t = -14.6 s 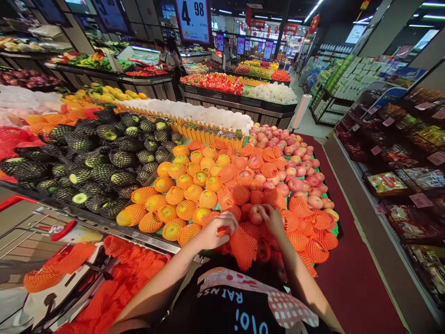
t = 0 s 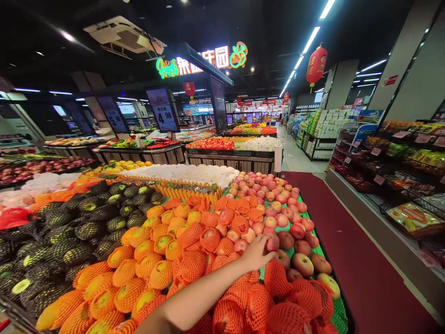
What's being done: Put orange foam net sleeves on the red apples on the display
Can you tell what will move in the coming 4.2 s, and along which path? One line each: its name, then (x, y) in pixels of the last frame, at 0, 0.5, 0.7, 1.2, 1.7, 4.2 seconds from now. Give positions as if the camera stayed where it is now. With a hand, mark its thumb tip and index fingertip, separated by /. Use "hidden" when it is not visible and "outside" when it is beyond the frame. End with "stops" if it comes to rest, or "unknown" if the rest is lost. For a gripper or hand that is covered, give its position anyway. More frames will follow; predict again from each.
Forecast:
red apple in orange foam net: hidden hidden hidden (280, 264) (258, 257) hidden

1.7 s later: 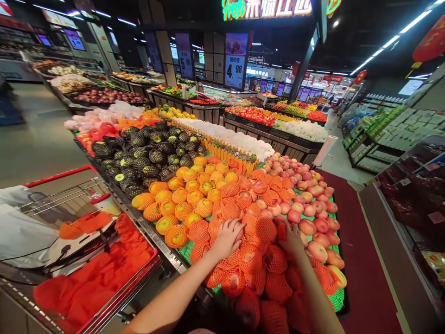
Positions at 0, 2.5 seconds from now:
left hand: (239, 241)/(245, 224) (188, 253)/(202, 249)
right hand: (281, 238)/(283, 220) (194, 265)/(206, 258)

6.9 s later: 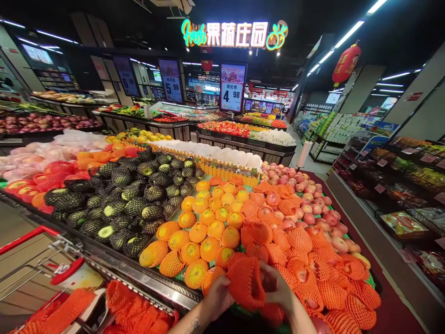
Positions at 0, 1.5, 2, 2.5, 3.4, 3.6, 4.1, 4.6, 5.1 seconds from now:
red apple in orange foam net: (247, 281) (359, 323) (394, 332) (358, 324) (282, 252) (292, 257) (286, 255) stops
right hand: (261, 299)/(251, 264) outside/(348, 297) unknown

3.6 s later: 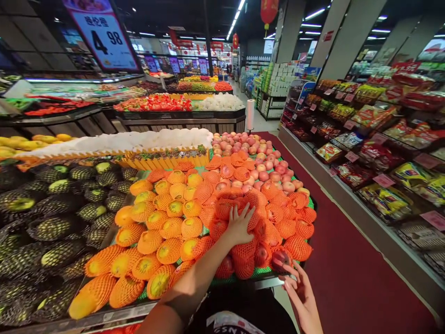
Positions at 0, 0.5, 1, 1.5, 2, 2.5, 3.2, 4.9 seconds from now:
bare red apple: hidden hidden hidden hidden hidden (265, 170) (282, 238) hidden
left hand: (247, 235)/(252, 208) (230, 231)/(227, 210) (219, 234)/(205, 221) (235, 237)/(220, 225) (225, 258)/(206, 248) (221, 256)/(203, 246) (198, 235)/(187, 219) unknown
right hand: (287, 279)/(292, 261) (268, 265)/(268, 252) (294, 230)/(290, 223) (287, 199)/(285, 191) unknown

